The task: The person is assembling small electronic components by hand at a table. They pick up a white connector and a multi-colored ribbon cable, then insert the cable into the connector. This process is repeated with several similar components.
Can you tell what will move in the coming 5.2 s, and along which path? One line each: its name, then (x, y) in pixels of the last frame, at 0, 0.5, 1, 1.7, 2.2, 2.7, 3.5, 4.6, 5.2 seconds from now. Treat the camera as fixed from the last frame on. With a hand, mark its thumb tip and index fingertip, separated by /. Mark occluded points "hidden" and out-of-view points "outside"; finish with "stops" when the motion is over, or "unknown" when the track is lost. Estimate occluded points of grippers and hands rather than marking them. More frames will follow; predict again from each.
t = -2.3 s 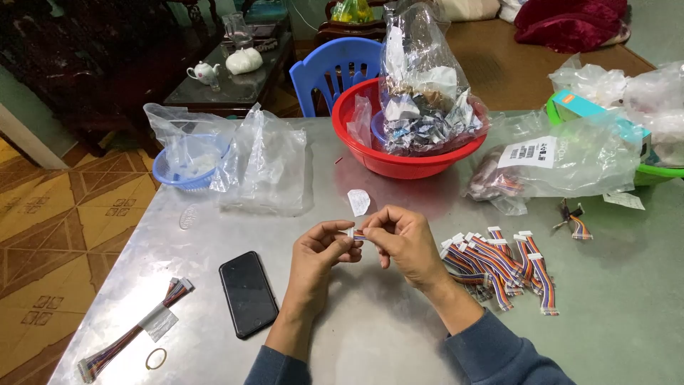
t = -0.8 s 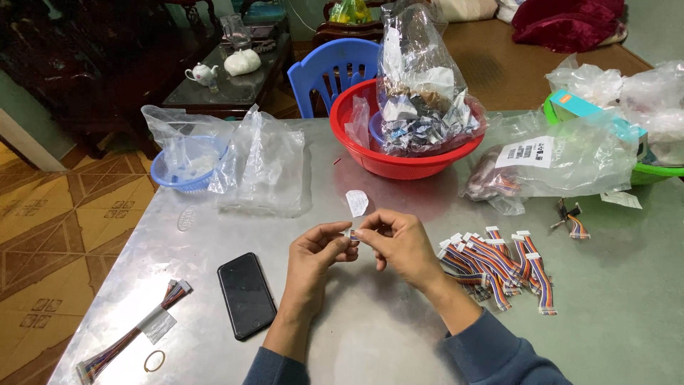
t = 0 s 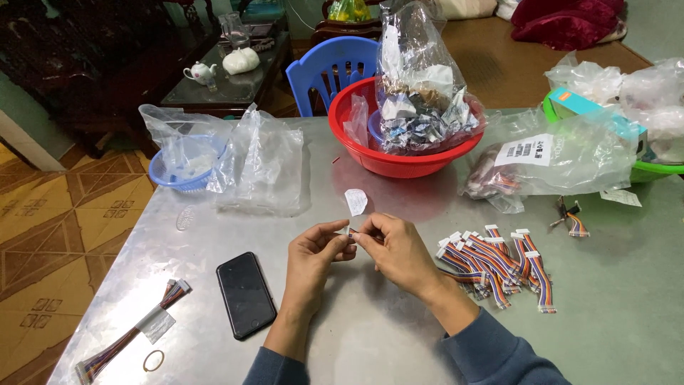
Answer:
multi-colored ribbon cable: (356, 234) (360, 223) (352, 234) (352, 234) (357, 260) (361, 286) (358, 222) (362, 220) (356, 226)
small white connector: (348, 230) (352, 221) (344, 230) (345, 229) (339, 230) (334, 227) hidden hidden hidden
left hand: (346, 238)/(347, 221) (328, 220)/(340, 219) (342, 228)/(348, 235) (349, 230)/(349, 225) (341, 232)/(342, 230) (333, 228)/(335, 227) (362, 242)/(366, 243) (364, 245)/(366, 245) (360, 239)/(361, 236)
right hand: (359, 237)/(358, 241) (362, 229)/(361, 231) (353, 241)/(352, 244) (351, 239)/(353, 241) (349, 235)/(354, 240) (370, 292)/(368, 280) (366, 207)/(359, 219) (351, 228)/(356, 228) (365, 206)/(359, 213)

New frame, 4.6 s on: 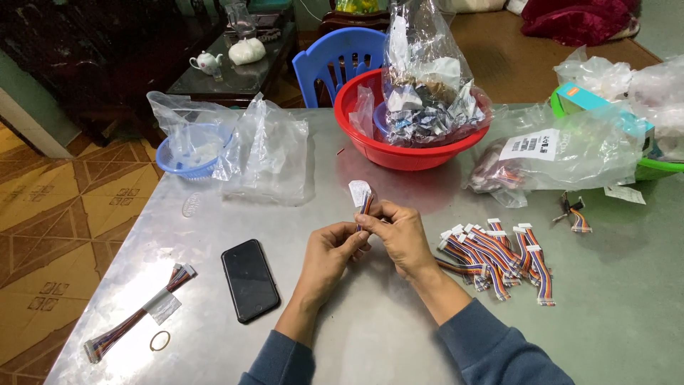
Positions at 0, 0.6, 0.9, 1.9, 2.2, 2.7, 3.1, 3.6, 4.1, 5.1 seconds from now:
multi-colored ribbon cable: (366, 209) (360, 214) (352, 208) (357, 210) (362, 209) (362, 211) (372, 221) (393, 203) (390, 204) (374, 208)
small white connector: hidden hidden hidden hidden hidden hidden hidden (345, 239) (350, 223) (348, 216)
left hand: (367, 233)/(369, 234) (363, 228)/(364, 225) (358, 225)/(357, 223) (358, 223)/(359, 221) (357, 224)/(360, 222) (355, 222)/(359, 222) (365, 227)/(368, 226) (355, 243)/(341, 235) (350, 227)/(346, 224) (346, 217)/(346, 205)
right hand: (354, 216)/(359, 217) (369, 195)/(362, 202) (353, 220)/(356, 215) (356, 220)/(360, 216) (354, 220)/(358, 217) (356, 219)/(361, 217) (360, 211)/(364, 207) (377, 199)/(379, 198) (369, 205)/(373, 203) (359, 218)/(363, 219)

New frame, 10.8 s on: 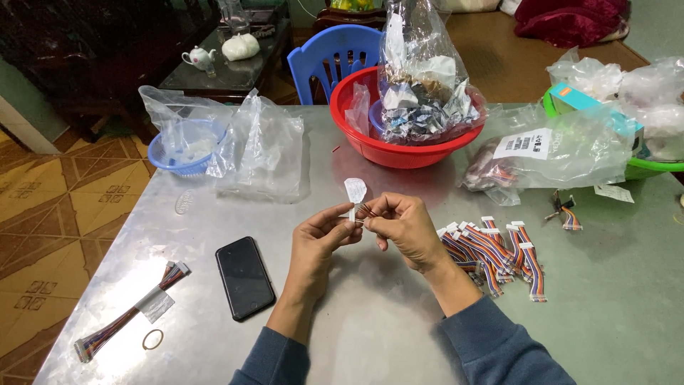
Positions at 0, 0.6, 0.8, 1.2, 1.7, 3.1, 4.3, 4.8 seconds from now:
left hand: (354, 225)/(350, 204) (353, 224)/(349, 203) (353, 224)/(349, 204) (351, 222)/(348, 202) (350, 222)/(346, 202) (348, 221)/(344, 204) (346, 216)/(347, 209) (343, 214)/(346, 212)
right hand: (364, 225)/(368, 223) (363, 223)/(368, 223) (365, 223)/(368, 224) (359, 220)/(361, 218) (355, 218)/(355, 214) (353, 228)/(353, 214) (359, 219)/(356, 222) (357, 218)/(356, 220)

